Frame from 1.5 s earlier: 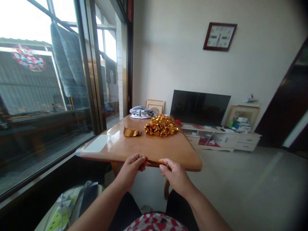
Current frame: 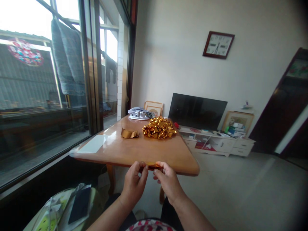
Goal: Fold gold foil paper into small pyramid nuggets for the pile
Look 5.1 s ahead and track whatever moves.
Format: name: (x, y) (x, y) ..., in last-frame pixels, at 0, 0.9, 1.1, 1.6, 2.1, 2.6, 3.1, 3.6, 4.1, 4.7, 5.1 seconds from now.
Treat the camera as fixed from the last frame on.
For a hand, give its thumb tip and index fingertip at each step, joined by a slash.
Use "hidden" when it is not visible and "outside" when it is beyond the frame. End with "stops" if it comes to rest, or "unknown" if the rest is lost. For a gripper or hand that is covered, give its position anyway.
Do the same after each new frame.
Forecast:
gold foil paper piece: (152, 166) (153, 163) (154, 160) (156, 156) (155, 157) (156, 158) (155, 160) (155, 160) (154, 161) stops
left hand: (147, 168)/(147, 172) (149, 165)/(147, 163) (151, 163)/(151, 158) (151, 159)/(152, 155) (150, 161)/(152, 156) (150, 161)/(152, 156) (151, 162)/(153, 158) (149, 162)/(152, 157) (149, 163)/(152, 159) stops
right hand: (155, 170)/(156, 164) (158, 166)/(157, 161) (159, 163)/(158, 155) (161, 160)/(159, 152) (161, 161)/(158, 153) (161, 163)/(159, 154) (161, 163)/(159, 155) (161, 164)/(159, 158) (161, 164)/(157, 160) (161, 165)/(158, 163) (160, 166)/(157, 163)

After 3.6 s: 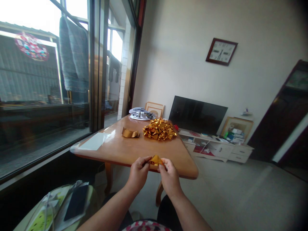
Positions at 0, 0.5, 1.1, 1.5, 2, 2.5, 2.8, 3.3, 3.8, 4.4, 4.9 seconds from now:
gold foil paper piece: (155, 160) (154, 161) (154, 162) (153, 162) (152, 163) (154, 162) (153, 163) (155, 165) (154, 167) (155, 171) (156, 171)
left hand: (150, 162)/(153, 158) (149, 164)/(153, 160) (148, 163)/(152, 160) (147, 164)/(151, 161) (149, 161)/(149, 155) (156, 167)/(154, 172) (154, 170)/(152, 174) (155, 170)/(152, 175) (151, 165)/(148, 171) (151, 168)/(148, 173) (152, 168)/(149, 173)
right hand: (161, 164)/(160, 159) (162, 165)/(158, 161) (161, 166)/(159, 164) (160, 167)/(157, 164) (160, 167)/(158, 174) (160, 167)/(159, 174) (159, 168)/(160, 171) (161, 167)/(162, 172) stops

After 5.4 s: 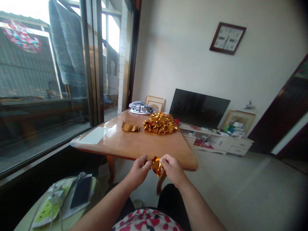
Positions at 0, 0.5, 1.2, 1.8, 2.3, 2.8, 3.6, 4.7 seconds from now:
gold foil paper piece: (156, 166) (157, 162) (155, 161) (152, 157) (153, 157) (153, 159) stops
left hand: (152, 162)/(150, 166) (152, 162)/(149, 166) (157, 166)/(157, 169) (153, 161)/(152, 164) (149, 161)/(151, 155) (148, 161)/(152, 157) (147, 163)/(152, 161) (146, 161)/(150, 160)
right hand: (161, 159)/(163, 165) (162, 165)/(164, 169) (161, 163)/(164, 169) (156, 160)/(153, 159) (161, 161)/(158, 155) (160, 162)/(156, 156) (159, 164)/(156, 164) (160, 162)/(156, 164)

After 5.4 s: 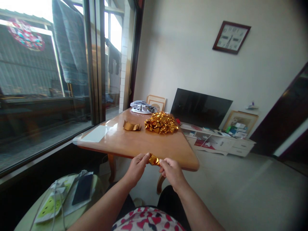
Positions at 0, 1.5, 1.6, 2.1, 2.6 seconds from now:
right hand: (161, 159)/(160, 168) (159, 166)/(158, 168) (159, 166)/(158, 167) (160, 165)/(159, 168) (161, 164)/(160, 166)

